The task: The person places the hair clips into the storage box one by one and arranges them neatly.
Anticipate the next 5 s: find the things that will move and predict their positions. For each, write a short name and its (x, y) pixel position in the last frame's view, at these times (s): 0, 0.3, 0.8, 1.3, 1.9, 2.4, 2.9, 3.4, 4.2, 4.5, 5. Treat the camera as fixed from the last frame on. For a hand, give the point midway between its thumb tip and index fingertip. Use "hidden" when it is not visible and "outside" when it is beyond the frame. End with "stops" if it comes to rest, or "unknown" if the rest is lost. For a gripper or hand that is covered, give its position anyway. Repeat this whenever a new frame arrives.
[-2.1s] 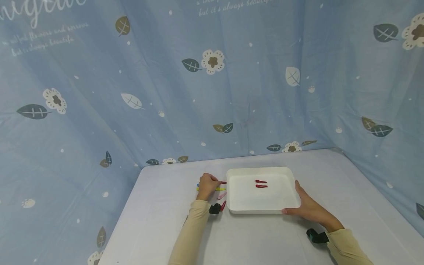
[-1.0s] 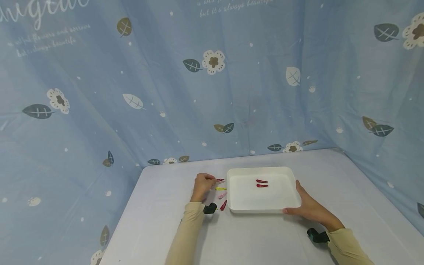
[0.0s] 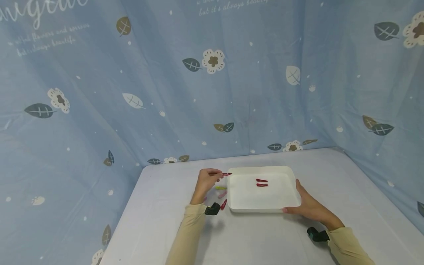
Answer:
red snap hair clip: (227, 174) (232, 174) (240, 175) (246, 176) (251, 179) (256, 181) (258, 182) (260, 184) (262, 188) stops
left hand: (221, 175) (226, 175) (234, 176) (240, 178) (246, 179) (251, 182) (253, 184) (254, 186) (257, 190) stops

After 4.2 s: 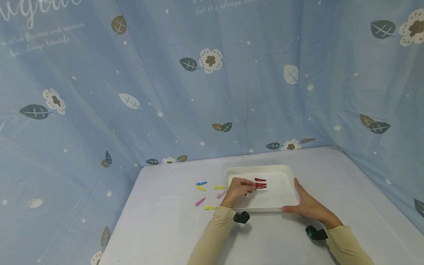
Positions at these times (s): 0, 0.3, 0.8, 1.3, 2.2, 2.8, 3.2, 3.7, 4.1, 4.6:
left hand: (255, 189) (255, 190) (256, 190) (256, 191) (256, 191) (256, 191) (256, 191) (252, 184) (245, 180) (230, 178)

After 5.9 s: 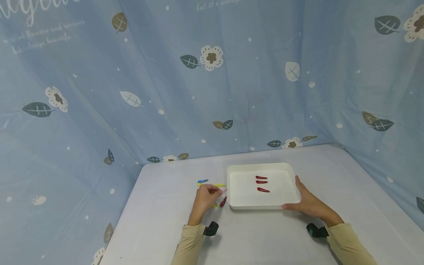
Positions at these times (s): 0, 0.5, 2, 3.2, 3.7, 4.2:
left hand: (220, 194) (219, 199) (222, 209) (219, 202) (218, 200) (218, 196)

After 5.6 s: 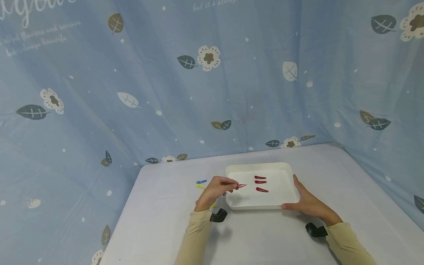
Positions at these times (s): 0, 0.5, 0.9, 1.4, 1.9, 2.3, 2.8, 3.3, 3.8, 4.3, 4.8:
red snap hair clip: (241, 185) (249, 185) (254, 186) (258, 187) (261, 191) stops
left hand: (237, 187) (244, 187) (249, 186) (254, 188) (257, 193) stops

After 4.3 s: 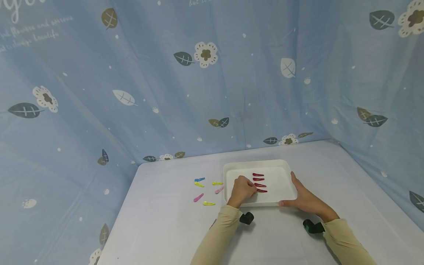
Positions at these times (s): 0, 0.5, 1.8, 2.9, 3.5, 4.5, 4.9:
left hand: (255, 192) (253, 190) (200, 169) (187, 176) (191, 183) stops

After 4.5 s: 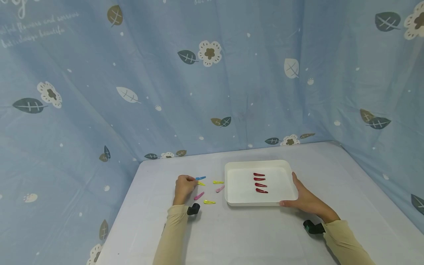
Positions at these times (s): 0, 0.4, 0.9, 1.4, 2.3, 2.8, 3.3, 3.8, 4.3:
yellow snap hair clip: (200, 184) (200, 182) (202, 179) (205, 174) (215, 167) (222, 164) (228, 164) (234, 165) (238, 168)
left hand: (194, 183) (193, 182) (195, 179) (198, 174) (210, 167) (216, 165) (222, 165) (229, 166) (233, 169)

